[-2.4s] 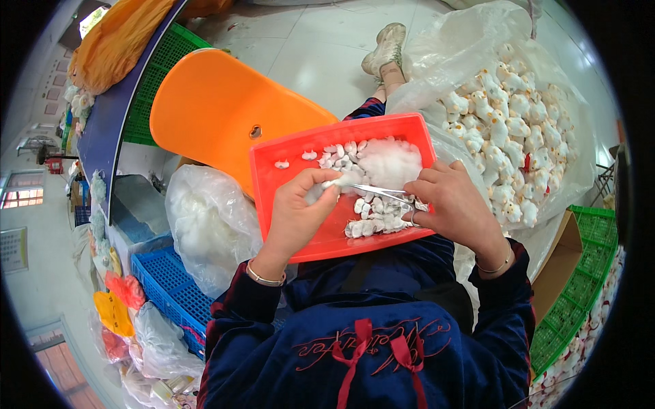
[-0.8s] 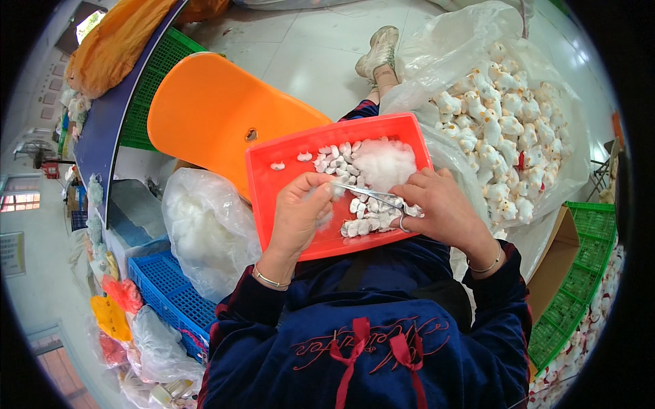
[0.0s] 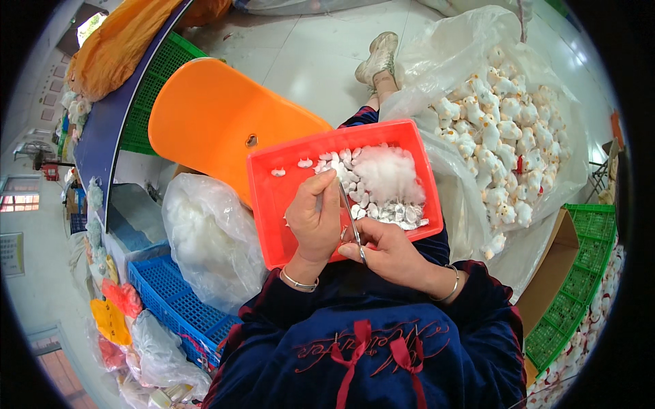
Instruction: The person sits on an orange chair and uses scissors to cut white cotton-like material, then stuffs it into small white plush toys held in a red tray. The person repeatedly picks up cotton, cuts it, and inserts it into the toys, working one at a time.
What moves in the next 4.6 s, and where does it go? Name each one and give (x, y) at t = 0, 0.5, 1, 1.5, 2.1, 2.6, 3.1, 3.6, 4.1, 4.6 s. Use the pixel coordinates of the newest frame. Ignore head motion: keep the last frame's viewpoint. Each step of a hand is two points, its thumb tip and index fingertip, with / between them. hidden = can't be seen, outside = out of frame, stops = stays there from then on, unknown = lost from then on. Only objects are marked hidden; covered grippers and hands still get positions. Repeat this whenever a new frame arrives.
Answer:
metal scissors: (350, 215) (369, 196) (359, 195) (369, 188) (356, 196) (375, 196) (371, 191) (374, 203) (378, 193) (380, 190)
left hand: (331, 182)/(327, 171) (325, 174)/(327, 165) (327, 173)/(328, 165) (322, 174)/(325, 161) (329, 176)/(330, 159) (328, 177)/(334, 169) (322, 176)/(328, 170) (335, 185)/(340, 179) (321, 178)/(323, 178) (327, 173)/(334, 173)
right hand: (339, 250)/(347, 245) (382, 225)/(388, 195) (374, 233)/(376, 212) (378, 229)/(385, 193) (363, 234)/(370, 214) (395, 220)/(393, 194) (398, 219)/(395, 192) (394, 229)/(392, 207) (399, 222)/(397, 180) (404, 216)/(400, 191)

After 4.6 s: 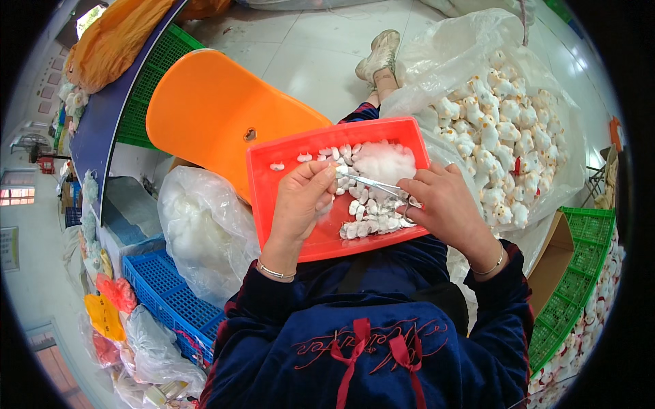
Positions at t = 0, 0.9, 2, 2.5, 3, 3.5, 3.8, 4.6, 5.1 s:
metal scissors: (381, 187) (373, 190) (372, 192) (372, 192) (371, 196) (370, 200) (365, 202) (400, 204) (419, 205)
small white plush part: (339, 171) (331, 170) (329, 167) (327, 167) (332, 170) (342, 171) (337, 177) (293, 190) (313, 198)
red plastic tray: (340, 189) (340, 189) (340, 189) (340, 189) (340, 189) (340, 189) (340, 189) (366, 181) (363, 187)
left hand: (328, 169)/(335, 168) (333, 177)/(343, 164) (337, 175)/(340, 158) (336, 175)/(341, 157) (337, 176)/(341, 160) (335, 184)/(341, 171) (336, 184)/(339, 180) (286, 188)/(293, 191) (311, 183)/(314, 175)
right hand: (404, 213)/(401, 188) (395, 223)/(397, 193) (392, 224)/(393, 196) (390, 224)/(391, 196) (391, 228)/(392, 204) (374, 235)/(380, 221) (377, 235)/(382, 220) (402, 239)/(413, 224) (420, 240)/(424, 229)

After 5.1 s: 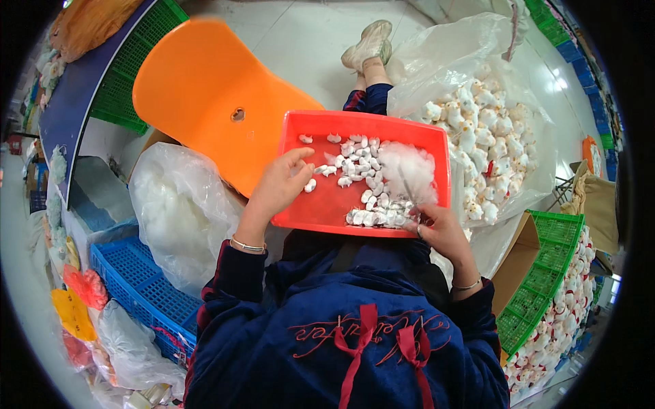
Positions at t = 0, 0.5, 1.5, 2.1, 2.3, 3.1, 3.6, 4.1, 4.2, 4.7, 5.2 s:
metal scissors: (409, 194) (417, 164) (426, 160) (427, 160) (427, 158) (408, 166) (377, 184) (381, 158) (380, 158) (368, 175) (370, 185)
small white plush part: hidden hidden (323, 181) (323, 181) (323, 181) (340, 180) (346, 174) (360, 179) (359, 178) (338, 164) (343, 171)
left hand: (310, 166)/(311, 159) (328, 153)/(325, 148) (332, 167)/(322, 169) (310, 151)/(314, 154) (316, 171)/(317, 176) (335, 180)/(333, 182) (338, 175)/(342, 172) (354, 182)/(354, 176) (355, 183)/(356, 179) (330, 160)/(338, 161) (339, 164)/(345, 169)
right hand: (410, 227)/(413, 217) (402, 190)/(406, 179) (412, 181)/(415, 172) (413, 183)/(415, 174) (413, 182)/(417, 172) (402, 195)/(404, 179) (380, 216)/(375, 197) (363, 187)/(364, 179) (362, 188)/(364, 181) (385, 203)/(386, 181) (389, 211)/(388, 189)

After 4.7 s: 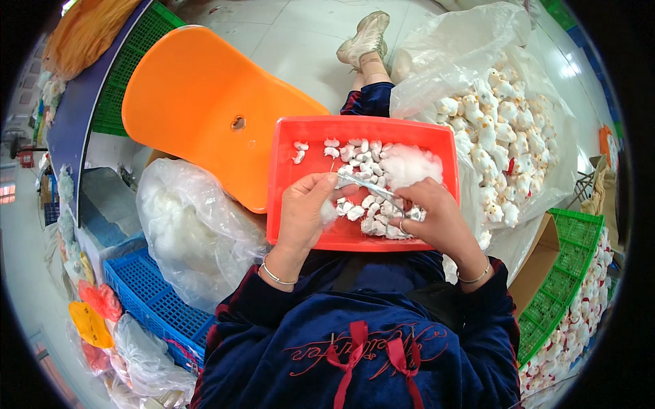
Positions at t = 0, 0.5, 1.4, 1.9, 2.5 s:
metal scissors: (375, 190) (378, 200) (374, 207) stops
small white plush part: (341, 180) (347, 187) (343, 182) (348, 191) (346, 189)
left hand: (331, 176)/(340, 175) (341, 180)/(349, 184) (341, 184)/(340, 181) (344, 187)/(345, 191) (338, 186)/(342, 188)
right hand: (394, 222)/(395, 196) (398, 229)/(398, 205) (383, 243)/(388, 222) (392, 241)/(397, 210) (393, 241)/(394, 222)

